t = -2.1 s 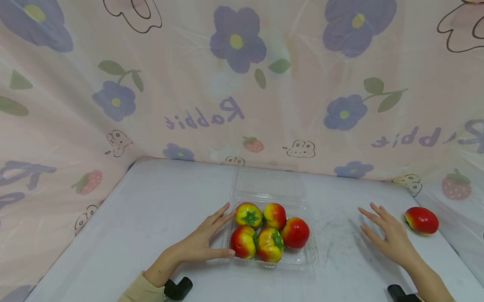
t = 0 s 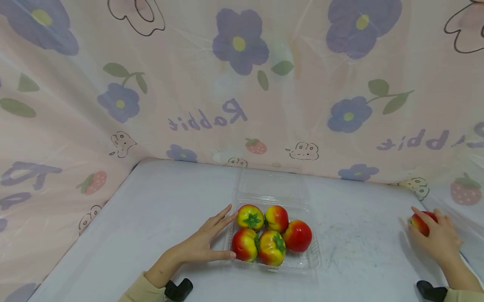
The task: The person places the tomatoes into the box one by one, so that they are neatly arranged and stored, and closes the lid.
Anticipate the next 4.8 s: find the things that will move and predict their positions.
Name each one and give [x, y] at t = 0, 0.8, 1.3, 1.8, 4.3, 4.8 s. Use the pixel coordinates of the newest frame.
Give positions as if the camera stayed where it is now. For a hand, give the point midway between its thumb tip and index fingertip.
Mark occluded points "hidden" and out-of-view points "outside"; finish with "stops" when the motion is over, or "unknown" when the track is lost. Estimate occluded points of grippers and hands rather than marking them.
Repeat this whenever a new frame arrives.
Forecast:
red and yellow tomato: [425, 223] [425, 224] [421, 224] [413, 222] [354, 218] [342, 221]
right hand: [421, 217] [431, 221] [424, 223] [414, 219] [352, 224] [340, 228]

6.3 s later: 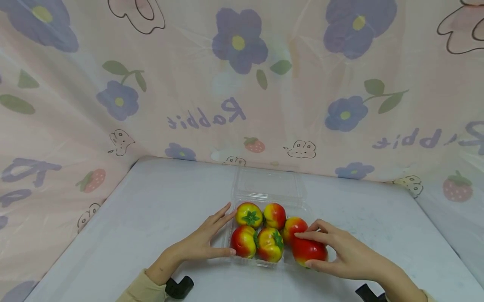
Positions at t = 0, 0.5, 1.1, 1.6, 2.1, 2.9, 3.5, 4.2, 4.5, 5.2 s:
red and yellow tomato: [309, 251] [301, 249] stops
right hand: [302, 254] [294, 250] [296, 237] [303, 225] [306, 213] [310, 195] [308, 192] [306, 190] [307, 189] [309, 184]

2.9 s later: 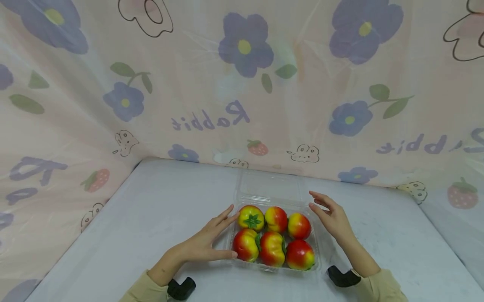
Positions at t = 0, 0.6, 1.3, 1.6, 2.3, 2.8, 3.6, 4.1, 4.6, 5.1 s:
right hand: [313, 199] [311, 196] [309, 194] [310, 193] [312, 188] [313, 185] [315, 184] [323, 184] [328, 185] [331, 189]

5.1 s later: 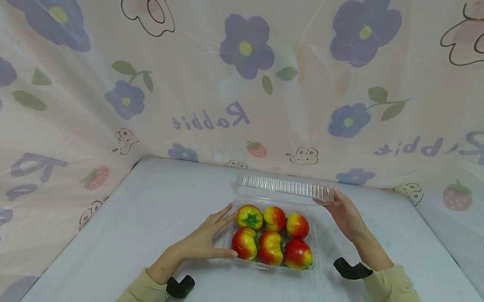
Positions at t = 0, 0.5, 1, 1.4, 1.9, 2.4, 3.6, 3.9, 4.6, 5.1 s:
left hand: [240, 233] [239, 234] [233, 223] [231, 215] [233, 214] [238, 219] [238, 236] [234, 237] stops
right hand: [329, 189] [325, 195] [324, 203] [322, 210] [321, 217] [319, 225] [319, 239] [321, 242] stops

